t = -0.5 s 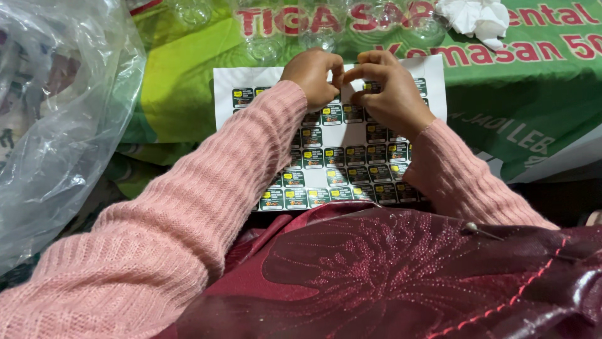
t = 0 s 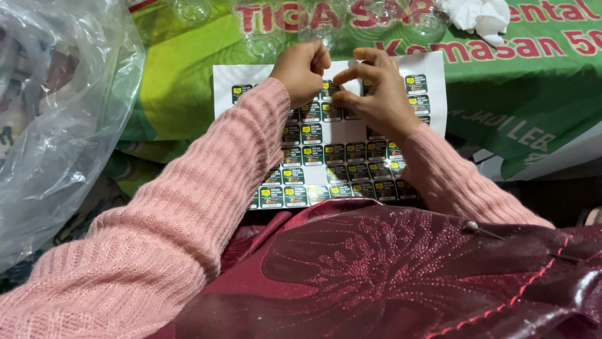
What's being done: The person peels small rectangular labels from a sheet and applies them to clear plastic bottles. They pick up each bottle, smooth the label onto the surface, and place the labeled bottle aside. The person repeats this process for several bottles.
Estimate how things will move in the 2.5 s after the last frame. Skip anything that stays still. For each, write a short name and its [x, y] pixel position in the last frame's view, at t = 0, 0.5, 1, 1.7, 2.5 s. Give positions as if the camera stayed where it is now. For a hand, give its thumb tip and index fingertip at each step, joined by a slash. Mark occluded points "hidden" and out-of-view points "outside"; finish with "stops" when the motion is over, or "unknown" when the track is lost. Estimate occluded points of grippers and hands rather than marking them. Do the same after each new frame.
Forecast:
small dark rectangular label: [330, 90] [362, 47] [352, 60] [390, 46] [447, 10]
clear plastic bottle: [318, 24] [318, 24] [318, 24] [318, 24] [354, 40]
left hand: [315, 79]/[322, 70] [315, 70]/[324, 49] [341, 62]/[337, 66] [343, 28]/[295, 0] outside
right hand: [334, 100]/[338, 85] [379, 45]/[378, 39] [385, 55]/[378, 44] [406, 52]/[402, 53] [465, 22]/[462, 13]

